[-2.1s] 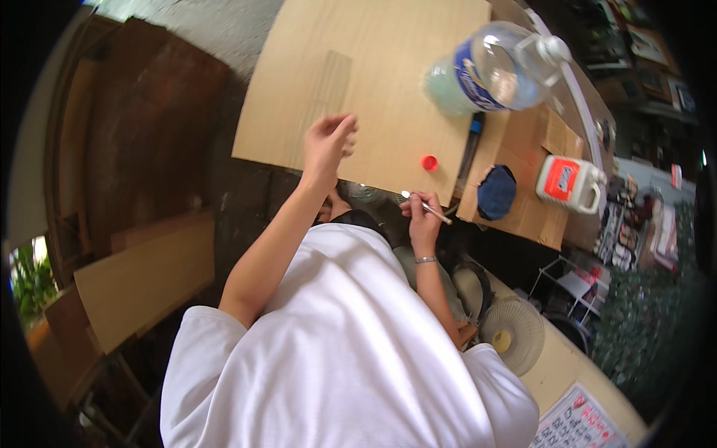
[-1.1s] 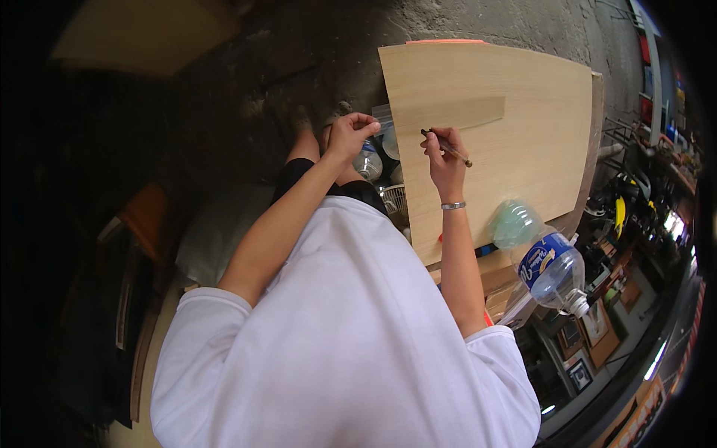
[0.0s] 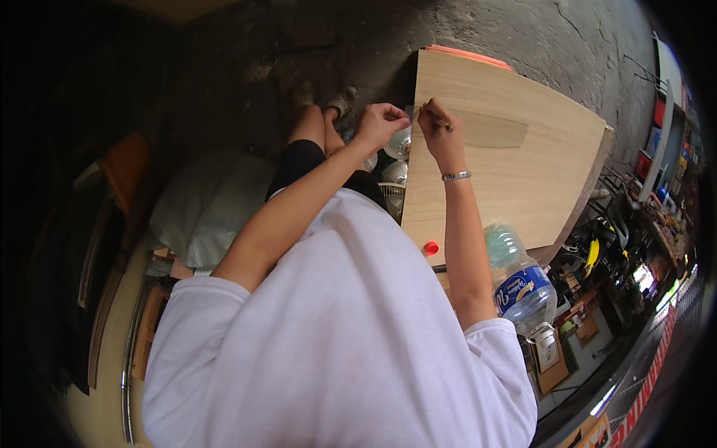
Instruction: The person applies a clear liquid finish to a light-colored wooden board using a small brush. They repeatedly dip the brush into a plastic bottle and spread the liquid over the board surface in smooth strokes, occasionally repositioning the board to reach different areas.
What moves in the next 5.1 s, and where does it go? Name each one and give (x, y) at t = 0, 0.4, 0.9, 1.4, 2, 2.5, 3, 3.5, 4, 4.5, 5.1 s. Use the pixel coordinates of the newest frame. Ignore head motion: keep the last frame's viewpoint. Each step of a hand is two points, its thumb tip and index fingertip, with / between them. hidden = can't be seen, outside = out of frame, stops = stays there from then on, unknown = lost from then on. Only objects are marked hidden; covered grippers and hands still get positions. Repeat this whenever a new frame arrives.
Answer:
thin brush-like hand tool: (437, 119) (464, 138) (461, 128) (445, 129) (440, 127) (463, 136) (448, 134) (442, 128) (425, 162) (517, 158) (516, 153)
clear glass strip: (468, 130) (455, 133) (440, 128) (465, 132) (465, 132) (439, 131) (456, 130) (463, 133) (453, 132) stops
left hand: (408, 122)/(405, 118) (401, 129)/(397, 124) (379, 127)/(377, 123) (402, 126)/(396, 123) (408, 127)/(405, 122) (386, 129)/(383, 124) (398, 127)/(392, 123) (407, 130)/(402, 126) (407, 132)/(402, 127) (394, 131)/(390, 127) (400, 131)/(393, 125)
right hand: (422, 112)/(427, 113) (448, 124)/(445, 127) (451, 112)/(447, 113) (431, 118)/(433, 119) (423, 122)/(428, 123) (453, 119)/(450, 119) (434, 122)/(435, 122) (426, 119)/(432, 120) (418, 149)/(422, 152) (513, 139)/(510, 141) (514, 138)/(513, 139)

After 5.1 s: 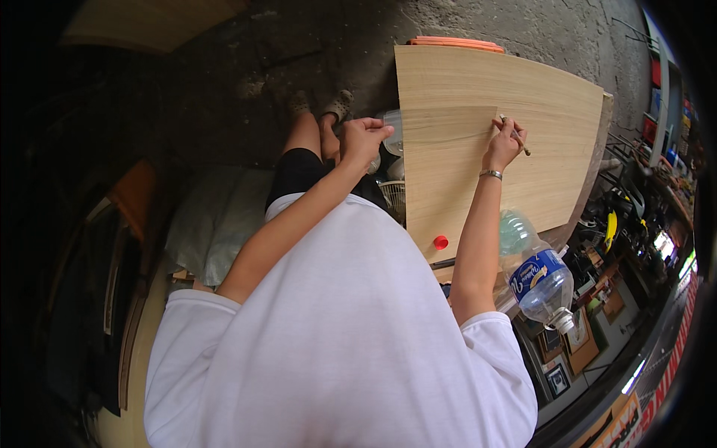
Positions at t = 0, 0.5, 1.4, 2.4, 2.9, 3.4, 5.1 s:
thin brush-like hand tool: (514, 136) (475, 125) (428, 163) (436, 124) (432, 128) (452, 122) (447, 131)
clear glass strip: (443, 124) (439, 124) (440, 122) (420, 125) (428, 124) (409, 131) (400, 138)
left hand: (392, 130)/(385, 125) (396, 130)/(390, 123) (400, 130)/(395, 126) (397, 135)/(388, 131) (401, 132)/(396, 128) (379, 138)/(376, 134) (382, 145)/(378, 141)
right hand: (510, 119)/(509, 121) (460, 113)/(461, 111) (421, 146)/(422, 148) (420, 118)/(424, 118) (416, 127)/(422, 127) (439, 108)/(437, 109) (434, 117)/(432, 116)

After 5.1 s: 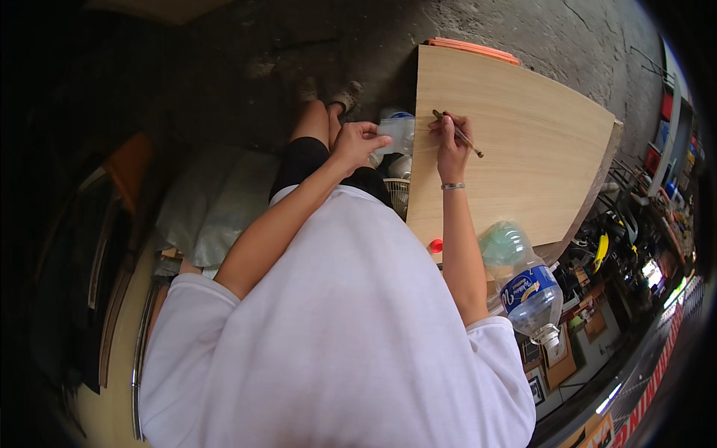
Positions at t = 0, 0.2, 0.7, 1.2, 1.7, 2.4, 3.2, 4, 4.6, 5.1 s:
thin brush-like hand tool: (458, 133) (460, 129) (453, 130) (447, 125) (437, 167) (455, 137) (455, 260) (508, 314) (521, 315) (514, 317)
clear glass strip: (410, 134) (410, 131) (425, 131) (421, 130) (425, 130) (422, 130) (474, 231) (520, 303) (529, 308) (532, 307)
left hand: (391, 139)/(387, 134) (392, 137)/(389, 132) (408, 135)/(403, 130) (412, 135)/(407, 130) (411, 137)/(407, 134) (409, 136)/(405, 133) (484, 234)/(477, 226) (522, 308)/(517, 299) (531, 314)/(527, 304) (535, 312)/(530, 302)
right hand: (448, 118)/(445, 117) (449, 115)/(446, 113) (439, 120)/(442, 119) (431, 118)/(437, 119) (426, 156)/(430, 155) (438, 131)/(442, 131) (448, 256)/(436, 250) (499, 317)/(490, 309) (511, 321)/(500, 314) (513, 319)/(503, 314)

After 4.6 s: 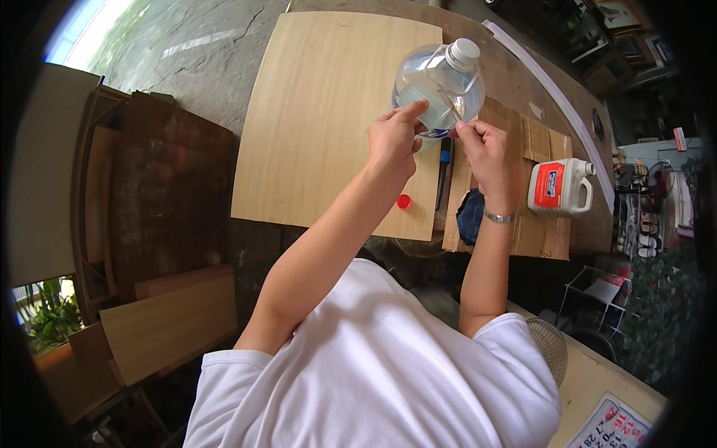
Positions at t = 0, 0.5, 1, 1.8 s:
thin brush-like hand tool: (453, 109) (459, 117) (458, 119) (467, 123)
clear glass strip: (421, 106) (423, 100) (424, 101) (429, 93)
left hand: (426, 102)/(418, 110) (428, 95)/(420, 103) (430, 95)/(422, 103) (440, 88)/(430, 98)
right hand: (459, 125)/(455, 140) (459, 121)/(457, 134) (463, 124)/(462, 137) (475, 138)/(474, 150)

